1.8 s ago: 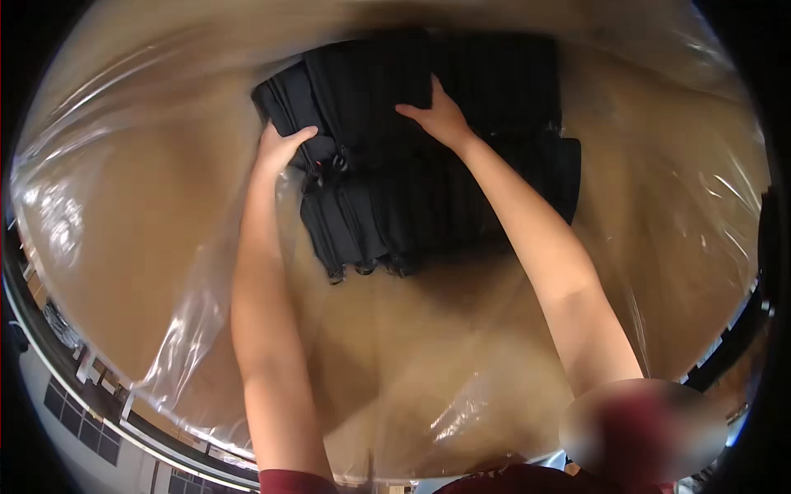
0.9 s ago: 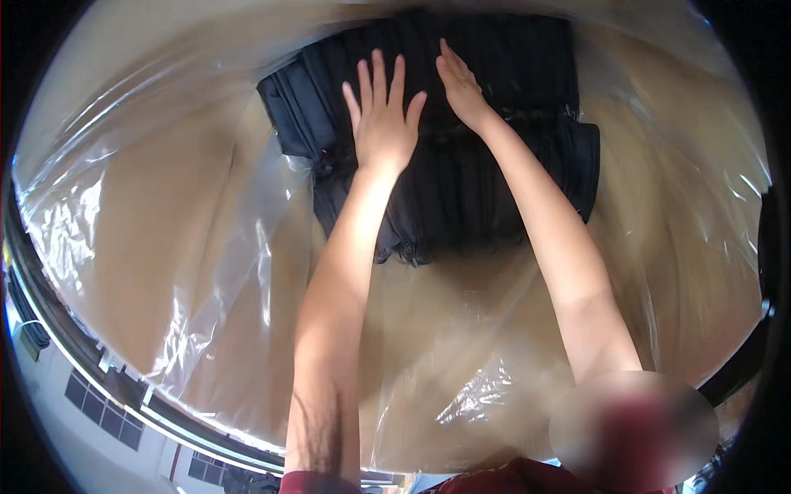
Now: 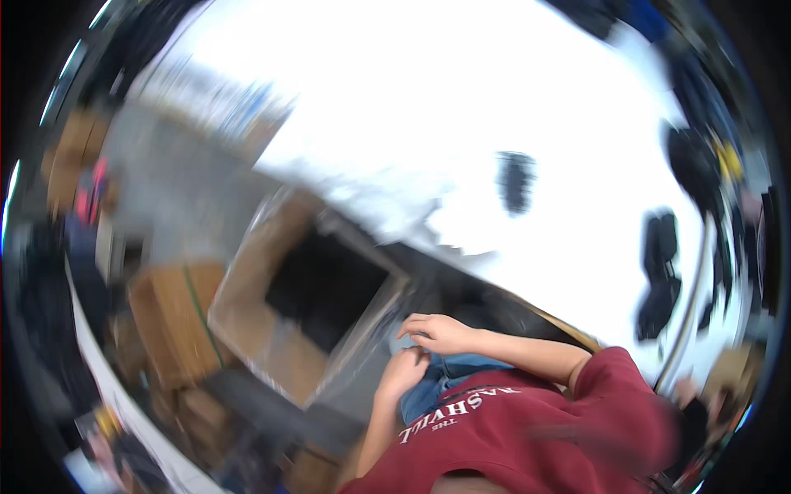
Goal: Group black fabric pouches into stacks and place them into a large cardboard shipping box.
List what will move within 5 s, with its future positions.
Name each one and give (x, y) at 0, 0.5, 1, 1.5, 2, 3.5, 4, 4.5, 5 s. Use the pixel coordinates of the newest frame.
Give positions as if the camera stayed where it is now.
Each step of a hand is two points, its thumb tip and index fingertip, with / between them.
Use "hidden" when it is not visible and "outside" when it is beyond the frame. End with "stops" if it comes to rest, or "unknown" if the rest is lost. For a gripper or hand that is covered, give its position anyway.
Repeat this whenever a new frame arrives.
stack of black pouches: hidden hidden hidden hidden hidden (588, 226) (595, 233) (592, 231) (602, 234)
black fabric pouch: hidden (661, 249) (649, 231) (643, 255) (656, 235) (623, 219) (634, 227) (641, 229) (641, 225)
black fabric pouch: hidden (670, 249) (661, 239) (674, 258) (644, 248) (600, 219) (607, 228) (615, 227) hidden
black fabric pouch: hidden hidden hidden (633, 231) (633, 231) (562, 223) (569, 229) (571, 225) hidden
black fabric pouch: hidden hidden hidden (642, 229) (642, 229) (642, 229) (640, 227) (563, 233) (577, 237)
left hand: (427, 356)/(425, 357) (606, 273)/(598, 277) (628, 237)/(622, 228) (597, 245)/(607, 232) (625, 232)/(611, 237) (606, 223)/(583, 202) (607, 240)/(592, 205) (606, 238)/(609, 221) (613, 247)/(600, 217)
right hand: (414, 338)/(403, 337) (641, 320)/(643, 314) (645, 248)/(656, 242) (666, 270)/(674, 264) (644, 256)/(645, 245) (593, 246)/(591, 234) (649, 245)/(655, 241) (592, 257)/(597, 239) (630, 245)/(636, 235)

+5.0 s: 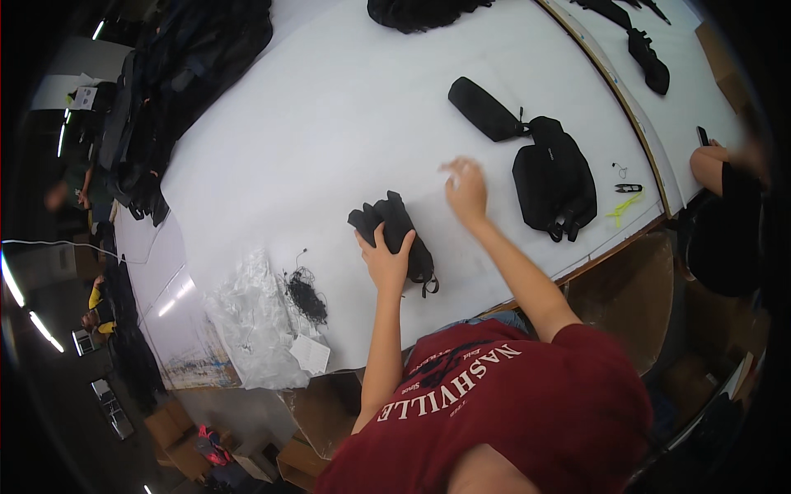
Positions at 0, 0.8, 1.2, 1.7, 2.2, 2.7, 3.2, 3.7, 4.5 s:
stack of black pouches: (393, 238) (403, 234) (399, 236) (413, 224) (410, 228) (409, 229) (412, 226) (416, 225) (421, 222)
black fabric pouch: (484, 109) (419, 224) (417, 229) hidden hidden hidden hidden hidden hidden
black fabric pouch: (534, 186) (534, 186) (533, 178) (441, 209) (439, 223) hidden hidden hidden hidden
black fabric pouch: (555, 161) (555, 161) (555, 161) (555, 161) (555, 161) (541, 162) (445, 209) (447, 207) hidden
black fabric pouch: hidden hidden hidden (597, 209) (597, 209) (597, 209) (597, 209) (585, 174) (468, 212)
left hand: (414, 233)/(382, 223) (416, 228)/(381, 220) (416, 229)/(377, 218) (425, 223)/(388, 209) (434, 221)/(384, 210) stops
right hand: (451, 180)/(445, 165) (422, 236)/(429, 229) (497, 211)/(506, 189) (455, 220)/(451, 203) (436, 241)/(437, 211) (546, 186)/(561, 168) (462, 245)/(454, 220) (571, 182)/(593, 160) (467, 216)/(470, 195)

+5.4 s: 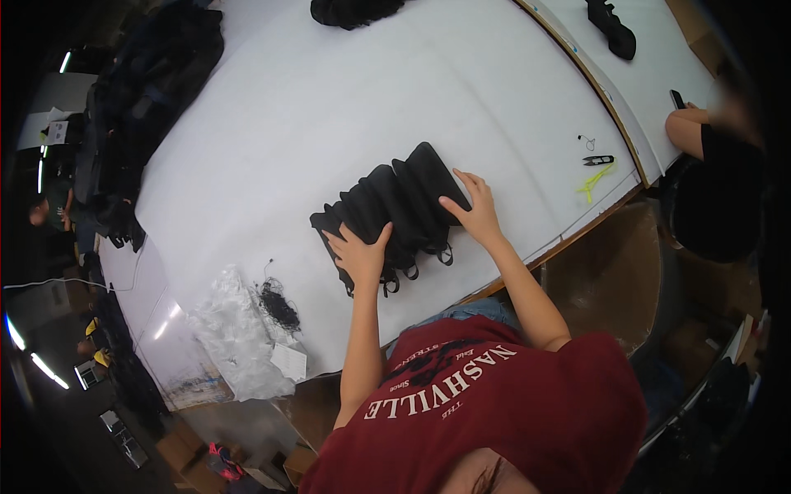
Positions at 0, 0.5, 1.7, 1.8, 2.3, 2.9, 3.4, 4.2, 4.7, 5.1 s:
stack of black pouches: (391, 215) (392, 247) (393, 218) (391, 218) (396, 211) (388, 217) (398, 210) (391, 212) (384, 213) (302, 311)
black fabric pouch: (440, 183) (428, 193) (452, 186) (450, 189) (455, 193) (443, 188) (445, 185) hidden hidden hidden
left hand: (391, 228)/(341, 224) (392, 245)/(344, 241) (407, 210)/(391, 182) (422, 208)/(410, 178) (444, 202)/(435, 169) (373, 222)/(347, 201) (343, 233)/(341, 228) (359, 238)/(347, 223) (344, 252)/(334, 230) (292, 379)/(277, 359)
right hand: (444, 200)/(456, 172) (445, 157)/(445, 140) (465, 187)/(462, 179) (466, 184)/(466, 174) (461, 180)/(452, 164) (460, 182)/(448, 165) (457, 176)/(446, 168) (410, 210)/(418, 190) (392, 228)/(403, 208) (306, 343)/(304, 315)

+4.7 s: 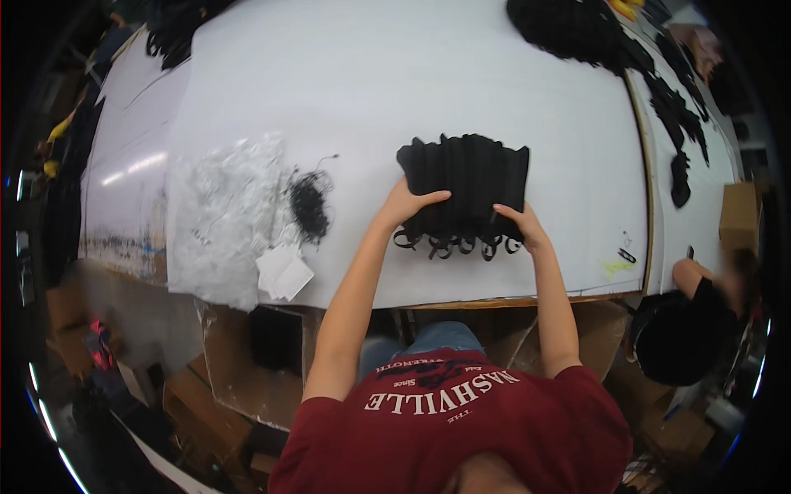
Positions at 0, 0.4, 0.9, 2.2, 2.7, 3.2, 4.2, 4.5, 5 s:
stack of black pouches: (463, 190) (336, 226) (284, 329) (289, 283) (288, 290) (288, 290) hidden hidden hidden
left hand: (447, 195)/(433, 172) (294, 293)/(274, 261) (262, 354)/(265, 349) (279, 289)/(269, 285) (295, 350)/(286, 343) (284, 371)/(286, 367) (521, 71)/(519, 50) (560, 29)/outside (558, 34)/(557, 11)
right hand: (492, 205)/(494, 196) (349, 259)/(354, 229) (265, 333)/(266, 312) (269, 278)/(270, 262) (290, 318)/(279, 314) (288, 356)/(280, 351) (603, 78)/(604, 79) (599, 27)/(623, 30) (596, 45)/(605, 47)

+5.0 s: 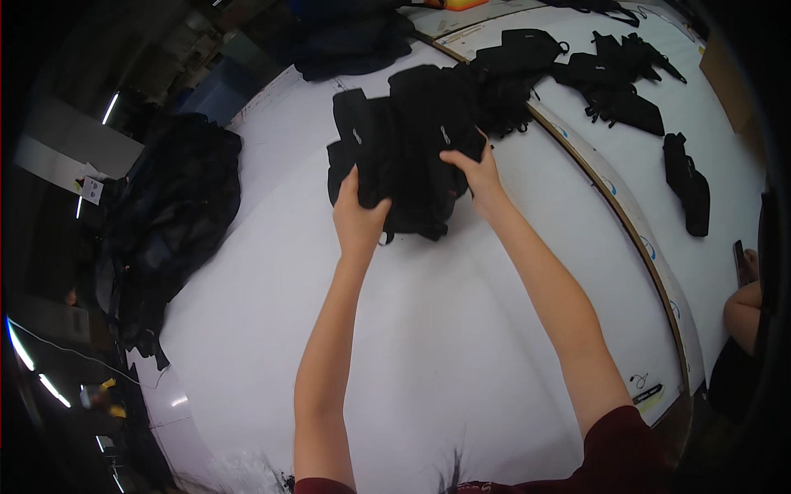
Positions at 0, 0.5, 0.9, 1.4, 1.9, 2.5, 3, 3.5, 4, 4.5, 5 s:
bunch of black pouches: (405, 148) (437, 443) (447, 448) (464, 437) (481, 422) stops
black fabric pouch: hidden hidden (391, 475) (372, 490) outside outside (358, 486) (358, 485) (360, 483) (358, 488) (350, 493)
black fabric pouch: hidden hidden (412, 464) (412, 464) (391, 476) (379, 487) (381, 482) (384, 482) (384, 479) (377, 479) hidden
black fabric pouch: hidden hidden hidden (421, 480) (408, 483) (408, 483) (408, 483) (409, 478) (387, 478) (390, 484) (379, 484)
left hand: (385, 205)/(358, 169) outside/(400, 492) (415, 489)/(380, 470) outside/(359, 478) outside/(363, 477) outside/(353, 482) (354, 488)/(355, 469) (373, 492)/(355, 470) (374, 488)/(357, 468) outside/(353, 471) outside/(346, 476)
right hand: (442, 158)/(464, 129) (484, 475)/(504, 425) outside/(478, 485) outside/(436, 485) outside/(394, 473) outside/(375, 485) outside/(379, 480) (414, 489)/(418, 481) (388, 487)/(395, 476) outside/(392, 482) outside/(388, 476)

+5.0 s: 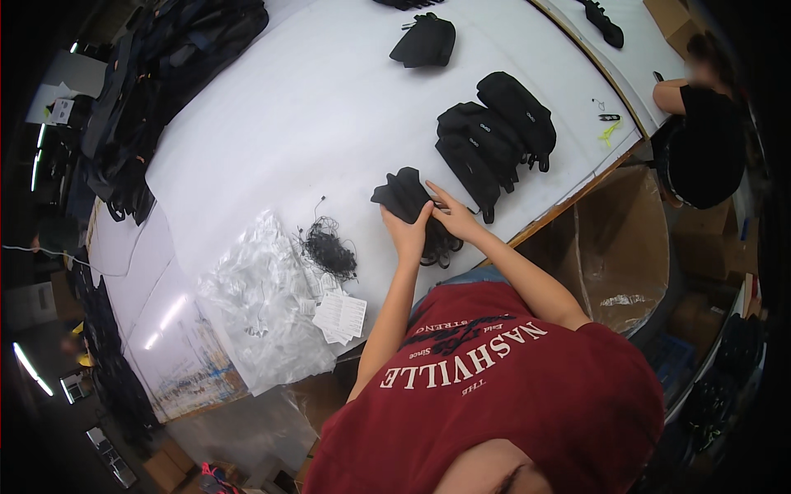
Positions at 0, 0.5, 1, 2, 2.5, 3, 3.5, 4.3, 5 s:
black fabric pouch: (467, 170) (456, 163) (433, 180) (438, 184) hidden hidden hidden hidden hidden
black fabric pouch: hidden (468, 138) (468, 138) (445, 172) (450, 182) (450, 182) hidden hidden hidden
black fabric pouch: hidden hidden (485, 131) (485, 131) (477, 127) (492, 122) (462, 164) (455, 172) (455, 172)
black fabric pouch: hidden hidden hidden hidden hidden hidden (482, 127) (460, 161) (473, 169)
right hand: (430, 207)/(429, 184) (477, 168)/(474, 144) (438, 195)/(438, 175) (459, 200)/(460, 164) (480, 156)/(479, 124) (499, 139)/(500, 109) (457, 184)/(462, 159) (474, 177)/(467, 148) (483, 166)/(492, 134)

